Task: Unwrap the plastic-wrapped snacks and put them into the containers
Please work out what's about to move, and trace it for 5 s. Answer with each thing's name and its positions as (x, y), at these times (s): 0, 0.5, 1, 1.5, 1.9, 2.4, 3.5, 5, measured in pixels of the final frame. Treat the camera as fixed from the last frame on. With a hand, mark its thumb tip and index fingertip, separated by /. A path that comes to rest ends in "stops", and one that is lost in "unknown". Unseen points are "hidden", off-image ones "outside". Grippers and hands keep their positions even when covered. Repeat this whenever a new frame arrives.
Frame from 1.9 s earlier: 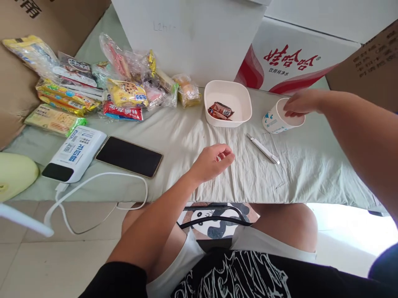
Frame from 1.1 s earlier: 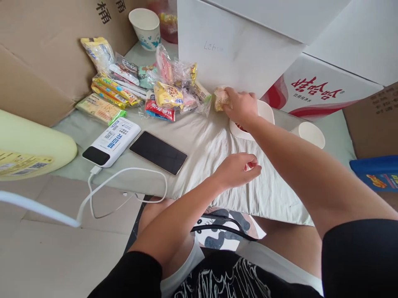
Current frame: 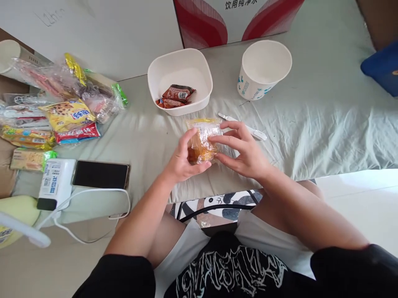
yellow snack packets: (203, 144) (177, 137) (177, 138) (149, 129) (178, 138) (190, 152) (194, 153) (194, 159)
clear plastic wrap: (205, 137) (175, 132) (176, 133) (144, 122) (181, 136) (187, 152) (181, 156) (186, 177)
white utility knife: (248, 129) (239, 125) (210, 136) (212, 140) (234, 127) (238, 131) stops
left hand: (209, 167)/(196, 131) (181, 151)/(172, 136) (192, 156)/(182, 136) (166, 144)/(130, 118) (187, 155)/(162, 125) (167, 145)/(165, 150) (152, 160)/(145, 140) (180, 166)/(182, 151)
right hand: (214, 154)/(206, 142) (235, 133)/(236, 116) (207, 144)/(210, 157) (216, 148)/(215, 154) (236, 132)/(232, 121) (216, 153)/(211, 157) (241, 164)/(222, 159) (201, 172)/(192, 151)

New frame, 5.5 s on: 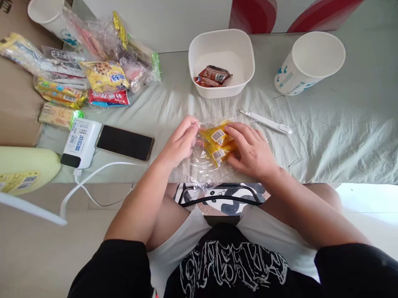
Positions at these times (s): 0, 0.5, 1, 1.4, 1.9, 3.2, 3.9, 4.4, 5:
yellow snack packets: (218, 142) (238, 106) (268, 50) (215, 50) stops
clear plastic wrap: (205, 159) (216, 156) (228, 150) (223, 146) (208, 135) (216, 134) (218, 134) (218, 135) (212, 152)
left hand: (198, 126)/(198, 132) (193, 121)/(196, 125) (193, 130)/(198, 133) (192, 130)/(197, 136) (198, 134)/(202, 140) (185, 156)/(194, 144) (195, 159)/(202, 165) (180, 150)/(183, 146) (178, 157)/(173, 168)

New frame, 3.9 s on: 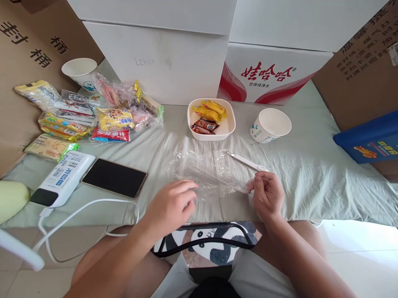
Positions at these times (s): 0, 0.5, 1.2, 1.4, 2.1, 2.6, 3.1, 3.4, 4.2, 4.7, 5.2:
clear plastic wrap: (211, 172) (212, 174) (206, 190) (204, 187) (223, 181) (228, 194) (233, 188) (226, 200) (222, 192) (224, 187) (218, 201)
left hand: (190, 197)/(197, 203) (177, 188)/(180, 183) (173, 195)/(167, 206) (176, 187)/(172, 198) (188, 171)/(183, 176) (200, 185)/(196, 191) (195, 181)/(191, 187) (195, 196)/(190, 203) (195, 177)/(192, 184) (194, 184)/(189, 179) (194, 197)/(195, 181)
right hand: (254, 176)/(254, 178) (253, 174)/(253, 180) (241, 171)/(246, 167) (237, 175)/(242, 169) (261, 171)/(261, 177) (265, 180)/(265, 182) (273, 172)/(274, 176) (255, 173)/(257, 177) (254, 174)/(258, 178) (260, 171)/(265, 170) (253, 190)/(243, 174)

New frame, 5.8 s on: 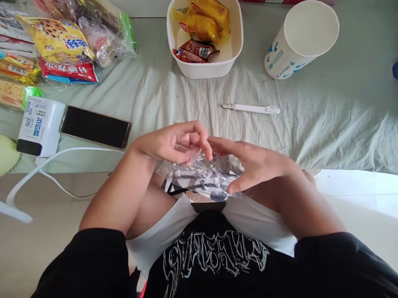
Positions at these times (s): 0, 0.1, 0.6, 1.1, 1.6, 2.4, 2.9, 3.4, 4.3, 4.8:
clear plastic wrap: (202, 172) (196, 166) (210, 124) (217, 121) (216, 140) (211, 136) (217, 122) (215, 137) (225, 139) (311, 75)
left hand: (192, 166)/(200, 146) (195, 160)/(201, 142) (184, 111)/(199, 105) (214, 132)/(216, 130) (208, 128)/(209, 125) (201, 128)/(195, 108) (207, 130)/(207, 124) (201, 128)/(197, 129) (219, 127)/(211, 141) (208, 121)/(205, 133)
right hand: (226, 195)/(202, 146) (216, 185)/(199, 146) (219, 139)/(221, 139) (227, 125)/(224, 128) (224, 131)/(222, 133) (222, 132)/(233, 112) (222, 129)/(229, 131) (234, 126)/(233, 132) (223, 134)/(236, 118) (303, 67)/(317, 73)

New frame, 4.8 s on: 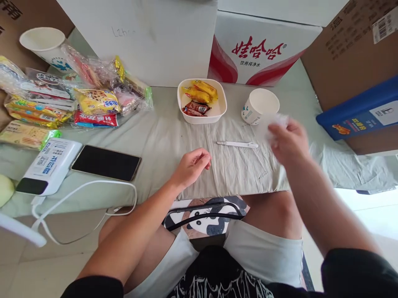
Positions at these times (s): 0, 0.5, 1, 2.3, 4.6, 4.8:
green-edged cracker packet: (138, 87) (138, 87) (138, 87) (197, 138) (201, 153) (202, 149)
clear plastic wrap: hidden hidden hidden (161, 124) (206, 145) (202, 141)
left hand: (212, 156)/(209, 164) (208, 157)/(203, 166) (204, 157)/(198, 167) (167, 132)/(173, 130) (212, 154)/(204, 152) (206, 150)/(201, 149)
right hand: (266, 123)/(274, 126) (242, 97)/(253, 99) (189, 111)/(195, 110) (207, 167)/(195, 157) unknown

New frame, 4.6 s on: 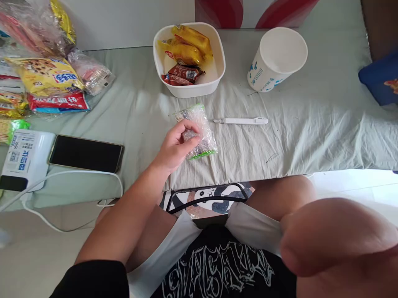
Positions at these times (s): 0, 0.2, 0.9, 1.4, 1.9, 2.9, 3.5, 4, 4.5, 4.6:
white utility knife: (241, 121) (241, 121) (213, 135) (206, 133) (232, 124) (241, 123) stops
green-edged cracker packet: (199, 134) (195, 129) (192, 121) (195, 124) (179, 118) (199, 140) (198, 143) stops
clear plastic wrap: (197, 126) (190, 121) (191, 117) (194, 119) (171, 111) (180, 135) (197, 137) (198, 140) (194, 144) (194, 144)
left hand: (205, 137)/(194, 135) (196, 132)/(191, 131) (200, 136)/(204, 134) (196, 143)/(199, 141) (184, 129)/(167, 105) (158, 133)/(152, 113) (165, 129)/(165, 130) (179, 151)/(172, 143) (155, 117)/(153, 124) (156, 116)/(153, 124)

